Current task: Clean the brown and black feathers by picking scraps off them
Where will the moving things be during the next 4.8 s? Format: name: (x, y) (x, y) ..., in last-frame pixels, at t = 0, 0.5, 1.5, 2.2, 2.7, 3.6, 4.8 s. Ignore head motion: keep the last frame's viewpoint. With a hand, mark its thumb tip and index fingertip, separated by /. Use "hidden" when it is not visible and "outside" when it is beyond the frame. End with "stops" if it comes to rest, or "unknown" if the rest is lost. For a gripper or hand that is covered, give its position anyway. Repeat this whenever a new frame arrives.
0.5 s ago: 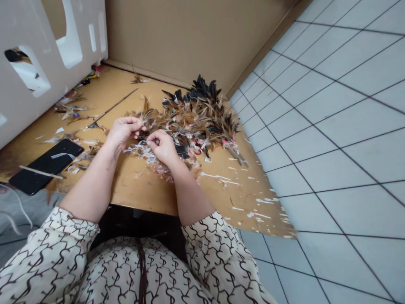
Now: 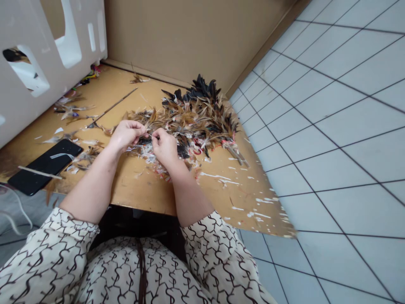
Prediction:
brown feather tuft with white strip: (152, 123) (152, 125) (161, 142) (151, 138) (156, 144) (152, 123) (154, 122)
left hand: (149, 131)/(146, 132) (148, 131)/(146, 133) (154, 141)/(151, 141) (147, 132)/(148, 134) (151, 143)/(151, 144) (152, 132)/(147, 130) (150, 131)/(150, 130)
right hand: (153, 138)/(149, 138) (152, 136)/(147, 136) (152, 135)/(156, 137) (148, 134)/(149, 137) (154, 138)/(156, 138) (150, 132)/(151, 135) (158, 127)/(158, 131)

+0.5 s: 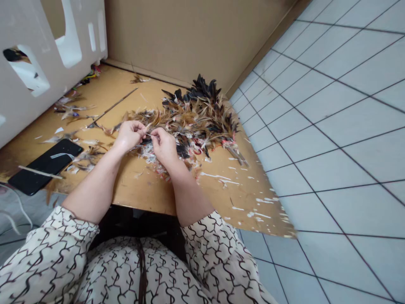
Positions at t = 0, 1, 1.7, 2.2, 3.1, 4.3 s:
brown feather tuft with white strip: (153, 125) (161, 142) (151, 138) (156, 144) (153, 123) (154, 122)
left hand: (148, 131)/(146, 133) (155, 141)/(151, 141) (147, 132)/(149, 134) (151, 143)/(151, 144) (152, 131)/(148, 130) (151, 131)/(150, 129)
right hand: (152, 136)/(147, 136) (152, 135)/(156, 137) (148, 134)/(149, 137) (154, 138)/(156, 138) (150, 132)/(151, 135) (158, 127)/(158, 131)

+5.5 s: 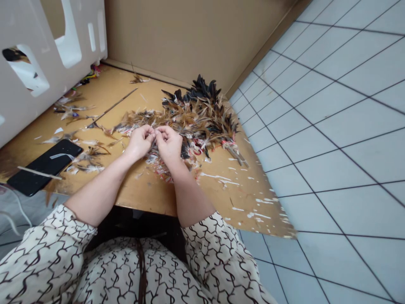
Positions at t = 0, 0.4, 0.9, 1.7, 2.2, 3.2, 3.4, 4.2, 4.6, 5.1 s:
right hand: (154, 131)/(153, 132) (155, 126)/(156, 128) (156, 126)/(157, 130) (159, 129)/(156, 133) (160, 128)/(156, 133) (150, 133)/(152, 135) (152, 132)/(153, 138) (155, 131)/(155, 134) (160, 128)/(164, 131) (157, 126)/(165, 131)

